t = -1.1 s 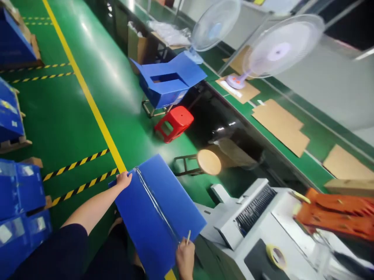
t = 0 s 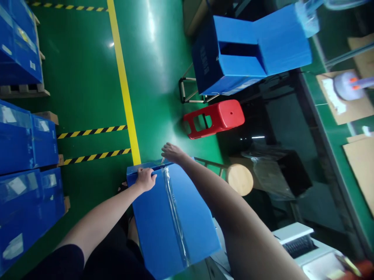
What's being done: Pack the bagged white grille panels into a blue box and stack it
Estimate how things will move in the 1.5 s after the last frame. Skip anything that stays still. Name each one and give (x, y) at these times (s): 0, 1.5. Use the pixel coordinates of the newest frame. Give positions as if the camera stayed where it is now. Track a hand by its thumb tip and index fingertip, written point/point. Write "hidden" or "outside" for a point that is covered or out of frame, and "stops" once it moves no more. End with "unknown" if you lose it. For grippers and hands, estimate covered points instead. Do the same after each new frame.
small slim cutter: (163, 159) (168, 196)
left hand: (155, 174)/(154, 174) (152, 166)/(143, 167)
right hand: (165, 155)/(166, 158) (169, 205)/(169, 203)

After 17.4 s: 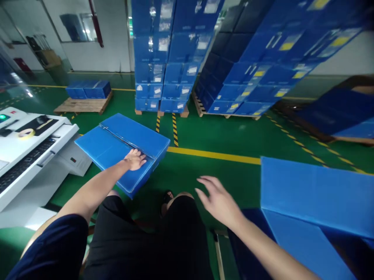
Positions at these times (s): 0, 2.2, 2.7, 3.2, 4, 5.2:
blue corrugated plastic box: (124, 152) (129, 159) (124, 160) (126, 160) (120, 159) (127, 164)
left hand: (146, 160)/(145, 157) (123, 211)/(106, 197) (95, 219)/(101, 196) (91, 210)/(91, 194) (103, 156)/(100, 154) (139, 217)/(139, 219)

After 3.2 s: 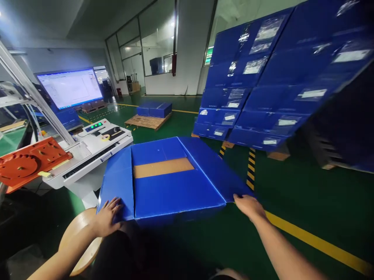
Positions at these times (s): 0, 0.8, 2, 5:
blue corrugated plastic box: (167, 187) (159, 186) (165, 193) (162, 198)
left hand: (120, 221)/(124, 204) (146, 174)/(144, 170) (161, 270)/(160, 272) unknown
right hand: (235, 190)/(240, 194) (234, 232)/(246, 224) (171, 217)/(167, 208) (178, 184)/(181, 184)

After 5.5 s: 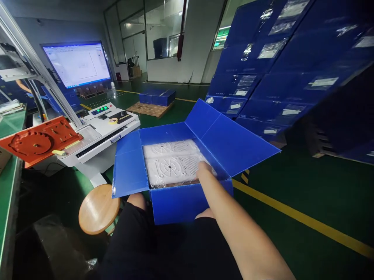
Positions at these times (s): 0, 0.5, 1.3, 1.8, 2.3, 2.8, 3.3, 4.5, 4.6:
bagged white grille panel: hidden hidden (195, 160) (165, 175) (169, 219) (171, 213) (177, 213) (182, 204) (181, 205)

